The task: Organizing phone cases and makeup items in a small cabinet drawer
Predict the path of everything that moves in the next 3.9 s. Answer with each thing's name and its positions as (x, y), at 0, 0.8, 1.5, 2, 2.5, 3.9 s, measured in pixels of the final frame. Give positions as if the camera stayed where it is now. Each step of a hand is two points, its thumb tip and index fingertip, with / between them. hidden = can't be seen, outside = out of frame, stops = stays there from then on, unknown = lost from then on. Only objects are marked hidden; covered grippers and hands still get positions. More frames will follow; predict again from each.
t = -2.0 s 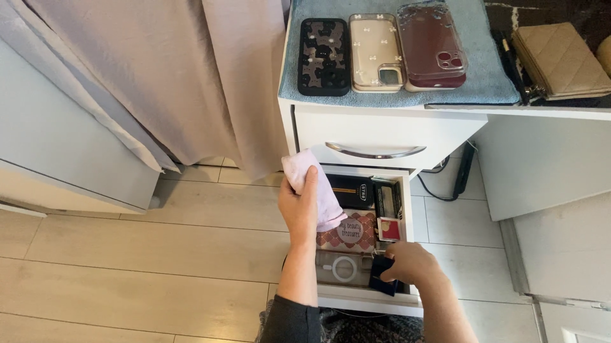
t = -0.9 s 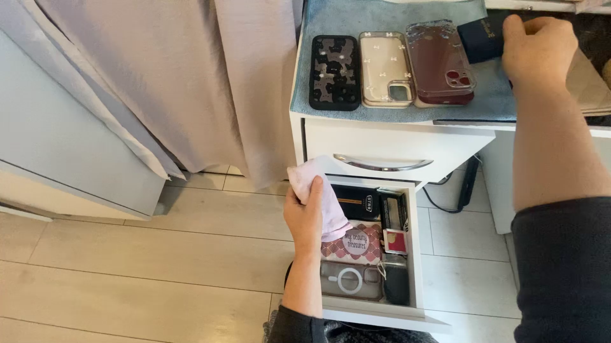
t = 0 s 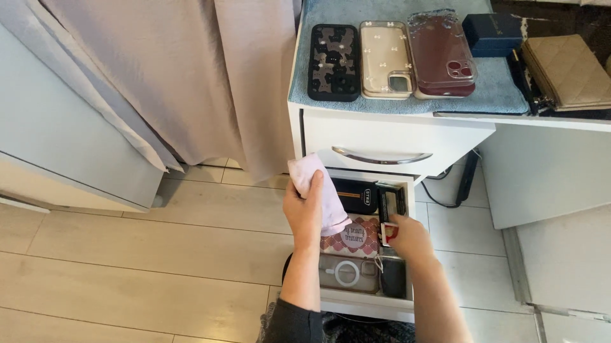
small white box with red lining: (390, 233) (404, 211) (492, 63) (493, 73) stops
left hand: (317, 172)/(311, 171) (320, 173)/(313, 173) (321, 173)/(314, 171) (321, 174)/(315, 174) (323, 174)/(316, 175) (326, 177)/(320, 180)
right hand: (392, 235)/(391, 220) (414, 211)/(410, 208) (508, 49)/(535, 48) (480, 150)/(479, 161) (363, 207)/(374, 201) (382, 188)/(389, 187)

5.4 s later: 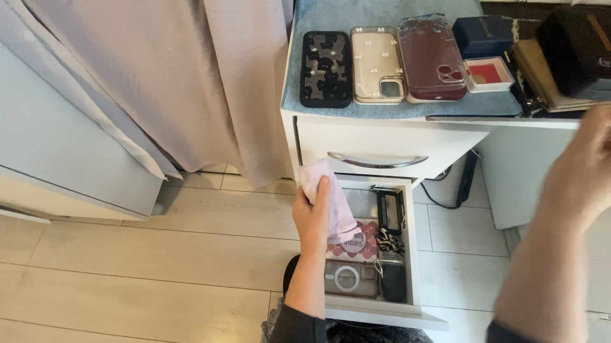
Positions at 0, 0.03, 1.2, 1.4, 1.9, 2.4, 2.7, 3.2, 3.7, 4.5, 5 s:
zebra print scrunchie: (390, 242) (390, 242) (395, 220) (451, 181) (525, 27) (530, 34) stops
black eyelash boxes: (390, 211) (390, 211) (390, 211) (390, 211) (390, 211) (388, 207) (389, 209) (388, 208) (518, 67) (464, 29) (464, 29)
right hand: (587, 125)/(577, 113) (566, 136)/(559, 129) (402, 228)/(404, 216) (461, 192)/(459, 182) (543, 64)/(551, 58) (369, 224)/(387, 225) (373, 230)/(387, 228) (394, 220)/(408, 217) (523, 132)/(533, 106) (493, 109)/(476, 81) (374, 228)/(379, 213)

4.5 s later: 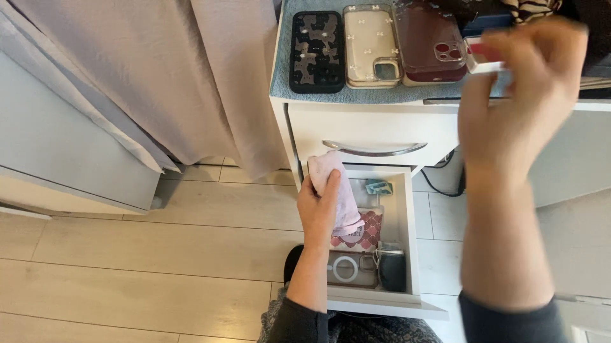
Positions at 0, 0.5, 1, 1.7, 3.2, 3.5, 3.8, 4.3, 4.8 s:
pale pink cloth: (339, 193) (338, 195) (332, 195) (328, 194) (332, 188) (332, 189) (335, 186) (330, 188) (320, 184)
pink patterned makeup pouch: (356, 232) (356, 232) (345, 239) (350, 242) outside stops
clear phone case with white ring: (348, 269) (348, 269) (348, 269) (348, 269) (348, 269) (348, 269) (348, 269) (351, 267) (362, 246)
left hand: (335, 173)/(328, 169) (333, 175)/(328, 176) (327, 176)/(321, 177) (322, 175)/(315, 171) (325, 169)/(317, 169) (325, 169)/(315, 168) (327, 168)/(319, 165) (322, 168)/(316, 165) (310, 168)/(301, 162)
right hand: (498, 89)/(481, 59) (375, 217)/(380, 202) (352, 239)/(353, 212) (351, 234)/(357, 222) unknown

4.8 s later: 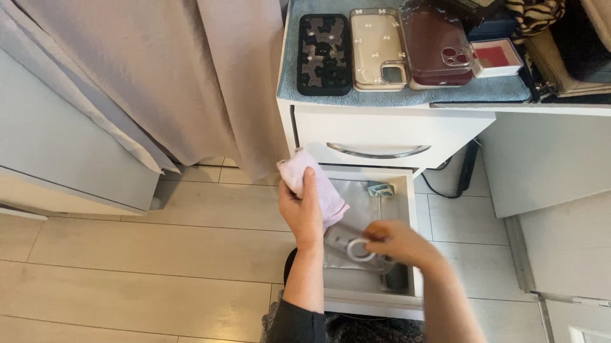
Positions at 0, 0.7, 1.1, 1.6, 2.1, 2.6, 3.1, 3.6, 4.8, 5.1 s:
pale pink cloth: (318, 187) (329, 189) stops
clear phone case with white ring: (359, 249) (411, 23) (387, 32) stops
dark small pouch with white cord: (396, 276) (396, 276) (396, 276) (396, 276) (388, 272) (384, 269) (565, 25) (540, 2) (540, 8) (540, 8)
small teal packet: (381, 191) (381, 191) (381, 191) (381, 191) (381, 191) (381, 191) (381, 191) (381, 191) (379, 181) (507, 130)
left hand: (309, 171)/(299, 165) (321, 173)/(309, 167) (321, 171)/(312, 168) stops
right hand: (366, 247)/(366, 240) (428, 17)/(423, 7) (398, 23)/(416, 12) (446, 165)/(438, 166) (391, 257)/(377, 238) (386, 261)/(384, 252) (572, 86)/(563, 83) (527, 31)/outside (386, 207)/(385, 190) (500, 159)/(498, 135)

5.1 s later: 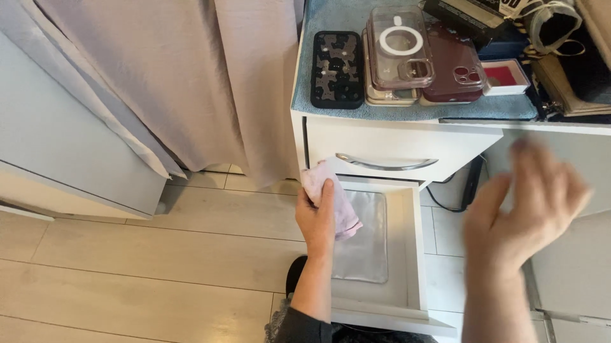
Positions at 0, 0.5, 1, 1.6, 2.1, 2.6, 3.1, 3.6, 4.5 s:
small teal packet: (521, 145) (519, 74) (526, 70) stops
flat silver pouch: (361, 239) (361, 239) (360, 237) (364, 234) (454, 259) outside (577, 12) (584, 6) (584, 6)
right hand: (512, 173)/(510, 149) (537, 144)/(518, 120) (378, 234)/(390, 229) (378, 227)/(380, 223) (497, 245)/(494, 244) outside outside/(605, 49) (477, 163)/(466, 165) (365, 213)/(364, 221)

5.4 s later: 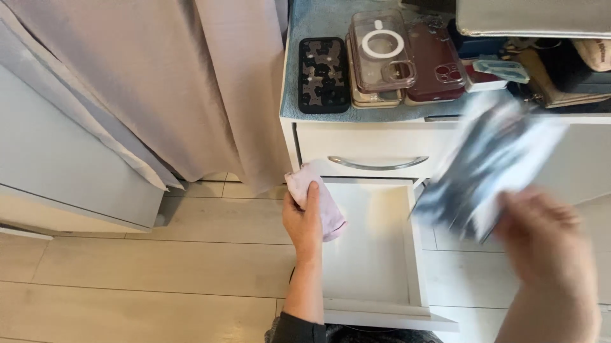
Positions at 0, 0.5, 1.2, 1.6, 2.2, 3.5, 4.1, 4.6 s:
pale pink cloth: (321, 203) (323, 200) (350, 213) (378, 220) (351, 215) (366, 220) (400, 293) (351, 285)
black and white picture card: (489, 169) (569, 6) (544, 11) (544, 11) (544, 11) hidden hidden hidden
left hand: (313, 184)/(302, 182) (314, 182)/(307, 181) (337, 187)/(341, 193) (330, 209)/(313, 204) (335, 230)/(322, 228) (332, 213)/(326, 231) (336, 214)/(330, 237) (338, 212)/(329, 238)
right hand: (511, 199)/(504, 214) (585, 24)/(568, 31) (403, 182)/(389, 184) (372, 209)/(379, 195) (356, 229)/(349, 203) (346, 226)/(335, 218) (378, 266)/(381, 265) (341, 275)/(338, 277)

